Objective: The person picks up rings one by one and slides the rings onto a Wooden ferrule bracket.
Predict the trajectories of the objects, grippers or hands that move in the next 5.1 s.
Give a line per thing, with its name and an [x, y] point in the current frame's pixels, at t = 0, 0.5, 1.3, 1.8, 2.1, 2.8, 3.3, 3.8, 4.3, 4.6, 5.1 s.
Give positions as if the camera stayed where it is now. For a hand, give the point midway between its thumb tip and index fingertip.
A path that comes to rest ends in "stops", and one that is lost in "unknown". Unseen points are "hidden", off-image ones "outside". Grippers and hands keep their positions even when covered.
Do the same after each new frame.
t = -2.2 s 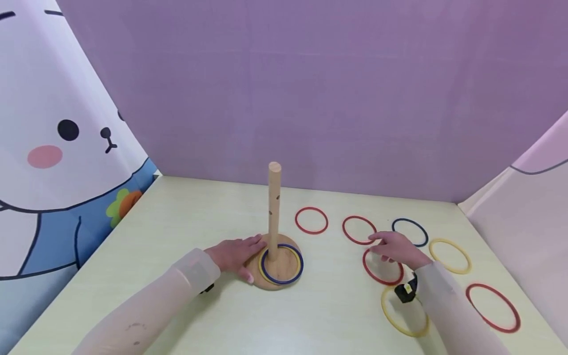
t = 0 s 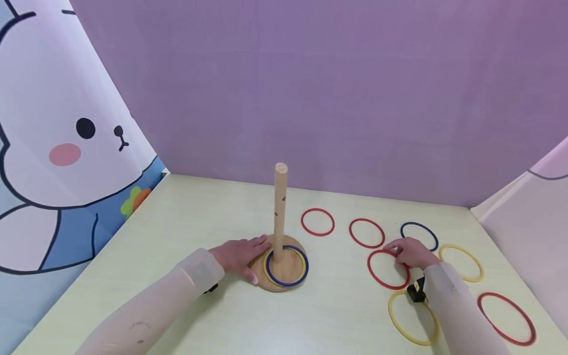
red plastic ring: [389, 269] [385, 269] [372, 267] [363, 258] [356, 253] [347, 228] [345, 211] [338, 190] [324, 170] [313, 165] [288, 168]
right hand: [392, 257] [390, 259] [381, 259] [374, 251] [368, 243] [362, 217] [360, 201] [356, 181] [340, 165] [333, 159] [310, 160]

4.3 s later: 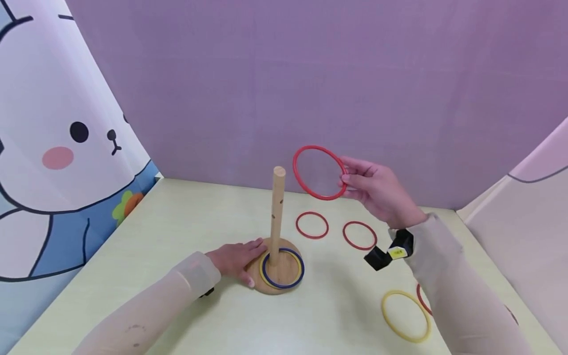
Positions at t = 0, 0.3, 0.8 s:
red plastic ring: [320, 173] [310, 169] [286, 171]
right hand: [336, 168] [328, 163] [307, 164]

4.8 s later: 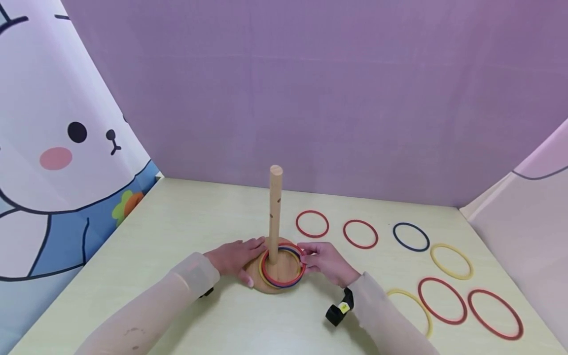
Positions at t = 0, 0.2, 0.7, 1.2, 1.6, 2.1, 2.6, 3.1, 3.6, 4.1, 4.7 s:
right hand: [297, 253] [297, 253] [296, 253] [295, 255] [295, 257] [307, 261] [343, 269] [380, 284] [391, 297] stops

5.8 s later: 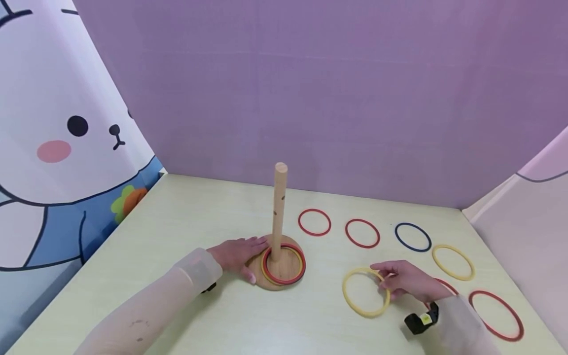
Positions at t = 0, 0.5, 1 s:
yellow plastic ring: [367, 292] [356, 281] [353, 260]
right hand: [374, 278] [369, 269] [366, 252]

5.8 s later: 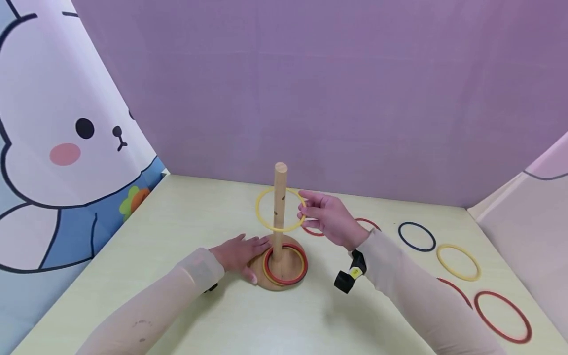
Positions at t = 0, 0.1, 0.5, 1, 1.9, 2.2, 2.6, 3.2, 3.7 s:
yellow plastic ring: [281, 209] [280, 215] [278, 230] [277, 242] [281, 253] [282, 256] [284, 261] stops
right hand: [299, 202] [298, 207] [294, 222] [293, 233] [295, 244] [295, 247] [296, 249] [300, 251] [304, 253]

